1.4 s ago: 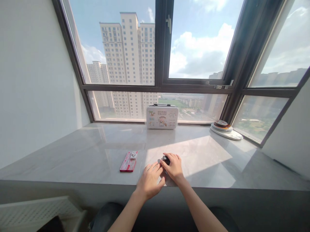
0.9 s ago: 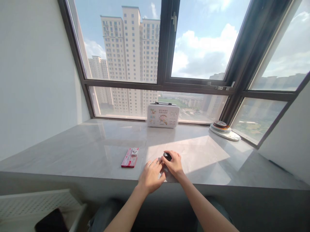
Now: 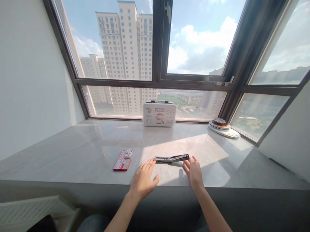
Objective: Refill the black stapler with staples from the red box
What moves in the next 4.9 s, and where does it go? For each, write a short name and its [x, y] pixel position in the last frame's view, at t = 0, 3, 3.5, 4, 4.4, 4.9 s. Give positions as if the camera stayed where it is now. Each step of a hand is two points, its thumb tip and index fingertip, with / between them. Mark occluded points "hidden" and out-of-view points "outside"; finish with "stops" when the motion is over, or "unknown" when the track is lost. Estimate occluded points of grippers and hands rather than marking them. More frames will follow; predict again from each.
red staple box: [125, 164] [125, 164] [125, 164] [125, 164] [127, 165] [160, 172]
right hand: [190, 158]/[190, 157] [184, 156]/[185, 154] [186, 158]/[188, 161] [181, 164]/[182, 172] [180, 165]/[181, 172] [165, 168]/[167, 174]

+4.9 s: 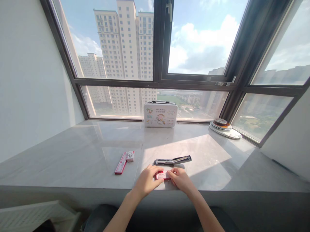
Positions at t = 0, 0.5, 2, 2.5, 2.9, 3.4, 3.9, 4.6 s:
black stapler: [173, 161] [173, 161] [173, 161] [171, 161] [170, 162] [172, 161] [164, 162] [176, 166]
red staple box: [163, 175] [170, 173] [168, 175] [166, 174] [166, 174] [166, 174] [166, 174] [155, 170]
left hand: [162, 180]/[164, 172] [160, 177]/[161, 165] [158, 169]/[158, 167] [157, 168]/[157, 163] [158, 167]/[157, 163] [158, 168]/[157, 164] [157, 168]/[157, 165] [154, 177]/[160, 164]
right hand: [169, 171]/[171, 177] [178, 169]/[180, 172] [167, 177]/[167, 173] [164, 162]/[163, 162] [165, 162]/[165, 162] [183, 161]/[182, 165] [163, 163]/[167, 159] [176, 162]/[176, 166]

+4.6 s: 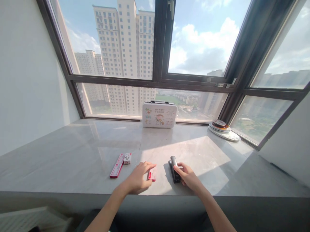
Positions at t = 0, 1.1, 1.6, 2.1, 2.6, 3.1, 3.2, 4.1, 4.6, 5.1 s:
black stapler: [174, 169] [165, 170] stops
red staple box: [152, 174] [160, 181] stops
red staple box: [115, 171] [115, 171] [115, 171] [115, 171] [126, 179] [148, 175] [156, 174] [161, 175] [162, 178] [162, 178]
red staple box: [121, 159] [121, 159] [121, 159] [121, 159] [121, 159] [121, 159] [121, 159] [121, 159] [120, 159] [125, 177]
right hand: [175, 166]/[174, 169] [174, 165]/[171, 168] [173, 167]/[170, 169] [174, 166]/[170, 168] [173, 166]/[171, 169] [169, 169]/[168, 170] [168, 169]/[168, 170] [168, 169]/[166, 173] [174, 166]/[170, 166] [171, 169]/[169, 167]

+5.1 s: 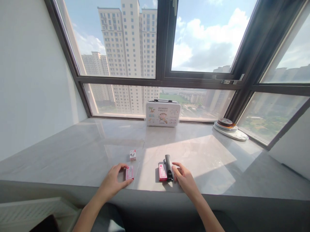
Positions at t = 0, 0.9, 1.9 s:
red staple box: [129, 173] [163, 169] [161, 170]
small white printed box: [133, 155] [133, 155] [160, 158]
left hand: [131, 177]/[128, 167] [166, 179]/[163, 162] [161, 160]/[156, 168]
right hand: [174, 166]/[172, 165] [172, 169]/[170, 165] [164, 182]/[166, 170]

